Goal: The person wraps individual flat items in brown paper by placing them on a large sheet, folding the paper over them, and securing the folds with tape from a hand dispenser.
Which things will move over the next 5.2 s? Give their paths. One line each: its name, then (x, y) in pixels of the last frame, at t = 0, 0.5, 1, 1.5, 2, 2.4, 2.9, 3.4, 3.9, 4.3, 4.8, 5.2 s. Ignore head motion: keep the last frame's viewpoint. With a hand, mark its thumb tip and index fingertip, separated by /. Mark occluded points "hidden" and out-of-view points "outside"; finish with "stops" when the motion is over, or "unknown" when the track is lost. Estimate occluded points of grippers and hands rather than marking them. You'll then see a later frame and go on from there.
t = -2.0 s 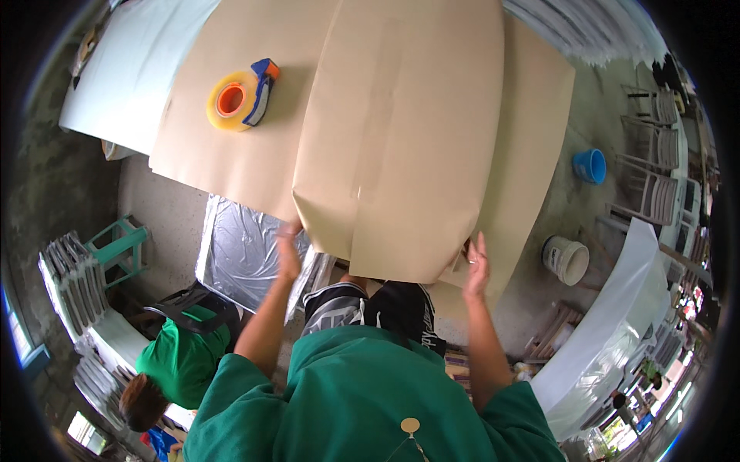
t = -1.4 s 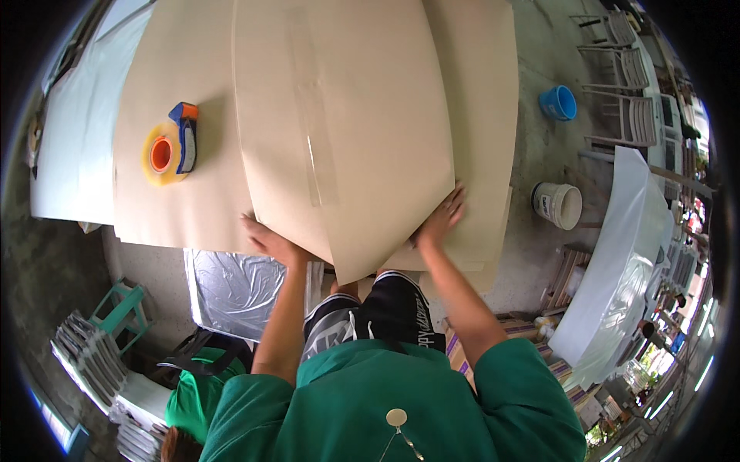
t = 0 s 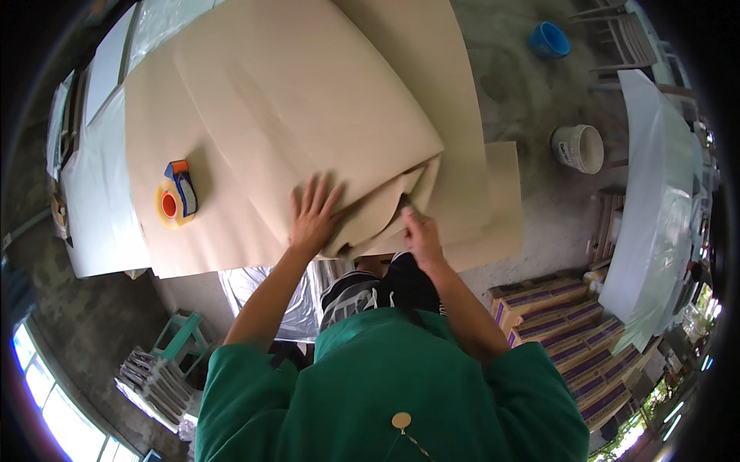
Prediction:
tape dispenser with clear tape roll: (176, 198) (176, 198) (176, 198) (176, 198) (337, 105) (366, 138) (257, 177) (187, 211) (178, 222) stops
flat parcel wrapped in brown paper: (310, 121) (306, 121) (305, 108) (315, 113) (346, 110) (314, 105) (314, 107) (309, 102) (349, 95) (354, 101) (303, 115) (288, 127)
left hand: (335, 213)/(340, 186) (324, 205)/(315, 199) (358, 199)/(350, 193) (236, 176)/(214, 177) (330, 109)/(331, 70) (395, 141)/(382, 122) (284, 247)/(276, 233) (230, 207)/(211, 201) (275, 201)/(300, 187) (188, 49)/(216, 37) (255, 213)/(248, 203) (305, 246)/(290, 232)
right hand: (404, 208)/(406, 232) (391, 134)/(386, 149) (405, 172)/(431, 155) (363, 181)/(422, 138) (359, 177)/(410, 126) (352, 177)/(413, 133) (355, 176)/(399, 123) (402, 118)/(441, 96) (456, 130)/(477, 126) (327, 212)/(331, 184) (395, 94)/(399, 86) (432, 159)/(425, 156)

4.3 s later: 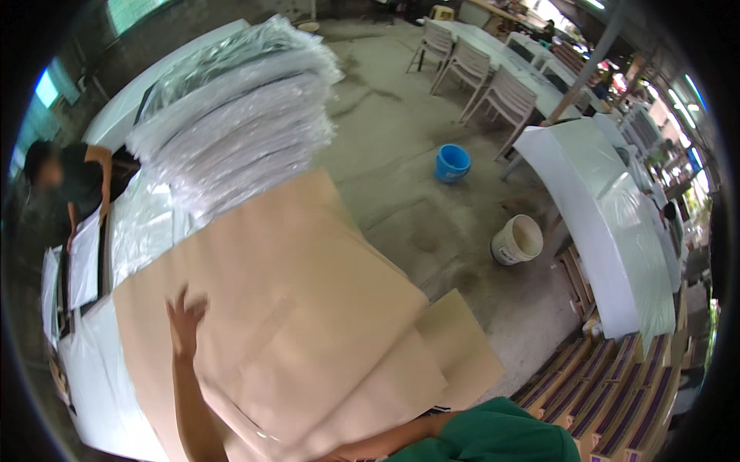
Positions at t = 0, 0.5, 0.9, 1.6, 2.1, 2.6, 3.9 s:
flat parcel wrapped in brown paper: (301, 329) (265, 352) (257, 362) (243, 353) (245, 351) (250, 350) (255, 352)
left hand: (163, 315)/(179, 299) (253, 431)/(245, 422) (302, 450)/(287, 440) (310, 423)/(289, 433) (297, 428)/(305, 425) (287, 400)/(257, 391) (307, 432)/(305, 415)
right hand: (310, 422)/(306, 399) (328, 319)/(330, 307) (376, 357)/(372, 352) (345, 360)/(337, 338) (325, 346)/(336, 352) (299, 382)/(273, 351) (338, 383)/(352, 399)

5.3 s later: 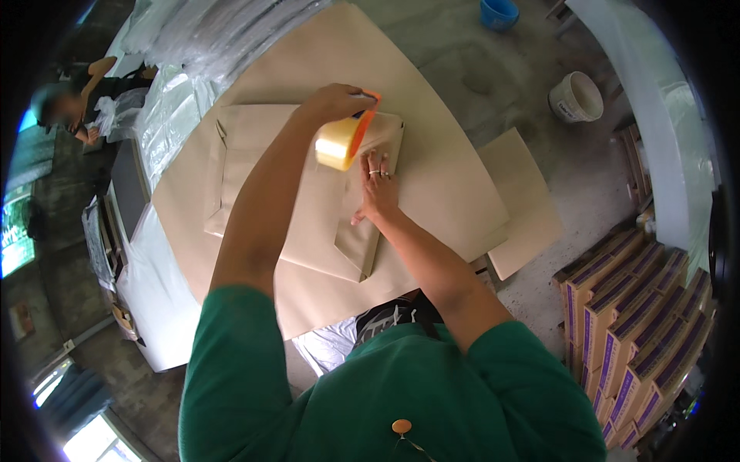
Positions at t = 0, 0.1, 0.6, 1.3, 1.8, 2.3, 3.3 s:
tape dispenser with clear tape roll: (345, 134) (355, 134) (311, 286) (281, 287) (263, 287) stops
flat parcel wrapped in brown paper: (306, 191) (321, 191) (326, 167) (319, 184) (314, 198) (254, 248) (598, 198)
left hand: (374, 114)/(365, 102) (382, 112)/(372, 106) (336, 278)/(326, 265) (285, 230)/(274, 233) (284, 292)/(285, 274) (176, 316)/(180, 300) (522, 233)/(518, 227)
right hand: (362, 219)/(371, 152) (364, 219)/(375, 154) (362, 219)/(372, 156) (343, 168)/(350, 134) (385, 150)/(405, 159) (484, 152)/(438, 110) (662, 157)/(655, 166)

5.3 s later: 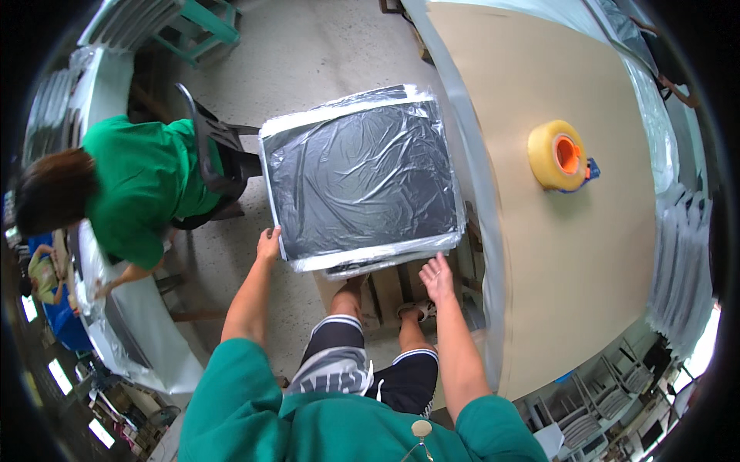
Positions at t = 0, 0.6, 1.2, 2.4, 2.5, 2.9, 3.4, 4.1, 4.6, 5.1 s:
tape dispenser with clear tape roll: (562, 157) (562, 157) (562, 157) (562, 157) (562, 157) (562, 157) (562, 157) (562, 157) (545, 134) (499, 8)
black panel in clear plastic: (361, 179) (356, 185) (352, 224) (424, 94) (566, 99) (613, 302) (548, 329) (595, 268) (606, 243) (608, 246)
left hand: (281, 222)/(273, 225) (287, 196)/(289, 210) (282, 264)/(287, 275) (192, 272)/(178, 246) (262, 230)/(252, 197) (548, 177)/(544, 162) (535, 144)/(533, 131) (587, 201)/(572, 185) (525, 167)/(530, 135) (511, 6)/(527, 10)
right hand: (445, 255)/(439, 256) (448, 207)/(466, 215) (421, 259)/(414, 265) (586, 356)/(579, 310) (631, 413)/(640, 362) (614, 416)/(623, 401) (586, 378)/(594, 366) (606, 317)/(585, 327) (606, 286)/(580, 296) (603, 288)/(576, 294)

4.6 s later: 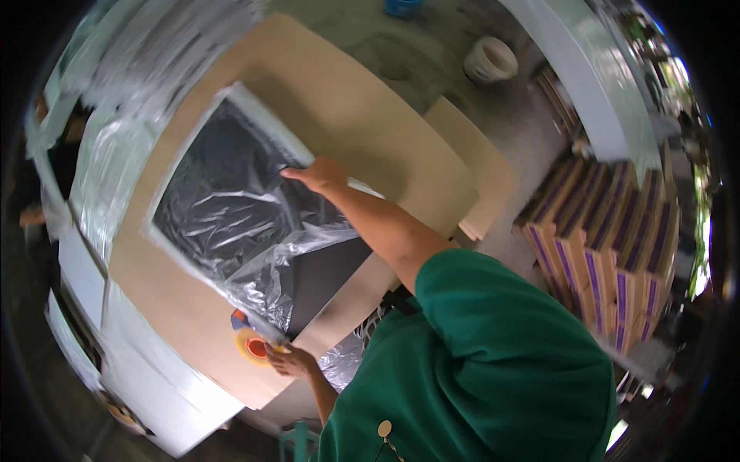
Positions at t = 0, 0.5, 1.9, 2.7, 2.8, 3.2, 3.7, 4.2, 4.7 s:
tape dispenser with clear tape roll: (254, 341) (209, 381) (203, 388) stops
black panel in clear plastic: (254, 219) (254, 214) (273, 206) (304, 149) (297, 141) (321, 153) hidden hidden hidden
large brown paper sheet: (341, 139) (341, 139) (189, 303) (267, 210) (262, 203) (268, 202) (279, 192) (277, 199) (279, 202)
left hand: (283, 336)/(264, 344) (197, 375)/(191, 371) (216, 362)/(216, 365) (343, 200)/(314, 190) (344, 197)/(315, 186) (355, 206)/(341, 203) (271, 228)/(255, 215) (224, 230)/(207, 221) (235, 210)/(219, 201)
right hand: (284, 175)/(316, 174) (289, 178)/(318, 178) (315, 160)/(348, 147) (301, 170)/(332, 162) (303, 168)/(331, 160) (401, 104)/(413, 97) (296, 169)/(304, 178) (251, 243)/(251, 242) (271, 239)/(278, 232)

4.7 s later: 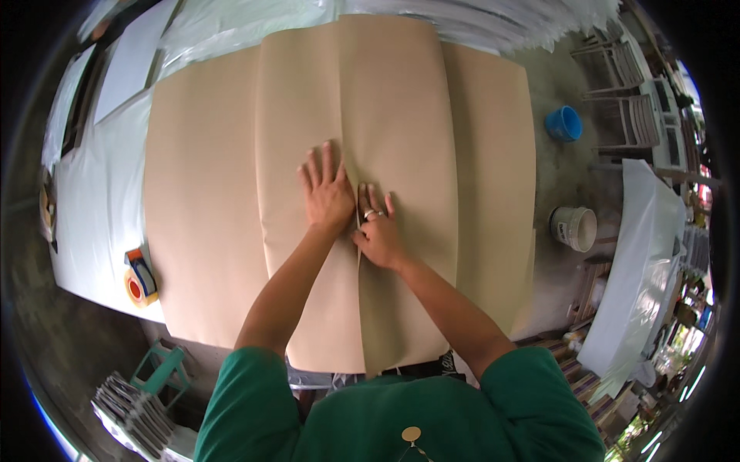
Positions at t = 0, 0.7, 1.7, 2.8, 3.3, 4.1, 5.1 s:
tape dispenser with clear tape roll: (140, 281) (130, 294) (321, 324) (191, 251) stops
large brown paper sheet: (358, 191) (347, 193) (342, 197) (364, 207) (359, 227) (373, 223) (359, 213)
left hand: (348, 177)/(341, 152) (138, 282)/(125, 282) (344, 297)/(315, 294) (288, 305)/(272, 285) (294, 337)/(279, 320) (315, 358)/(304, 357) (412, 301)/(437, 289)
right hand: (354, 235)/(361, 233) (364, 252)/(351, 191) (358, 239)/(350, 167) (435, 215)/(457, 194) (465, 316)/(459, 313) (462, 333)/(463, 333) (410, 335)/(413, 333)

